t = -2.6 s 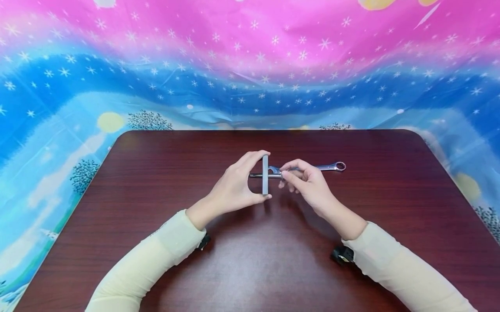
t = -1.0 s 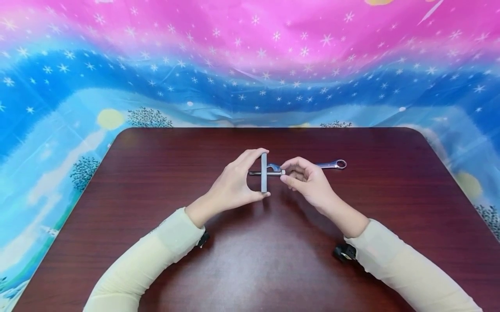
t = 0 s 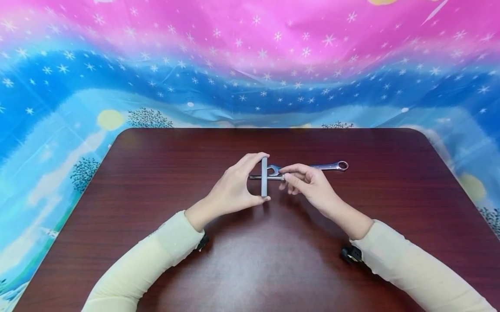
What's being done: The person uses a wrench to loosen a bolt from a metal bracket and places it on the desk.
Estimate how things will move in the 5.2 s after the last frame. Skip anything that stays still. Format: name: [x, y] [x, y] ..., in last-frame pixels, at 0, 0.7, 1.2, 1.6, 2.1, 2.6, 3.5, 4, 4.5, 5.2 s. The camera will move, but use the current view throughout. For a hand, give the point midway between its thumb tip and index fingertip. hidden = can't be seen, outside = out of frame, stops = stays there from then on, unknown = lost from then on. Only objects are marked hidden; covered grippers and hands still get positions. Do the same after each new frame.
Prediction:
gray metal bracket: [264, 177] [263, 180] [263, 184] [262, 190] stops
steel hex bolt: [268, 178] [267, 181] [267, 185] [266, 191] [268, 190] stops
left hand: [272, 177] [271, 180] [270, 184] [270, 191] stops
right hand: [285, 175] [283, 179] [283, 186] [286, 189] stops

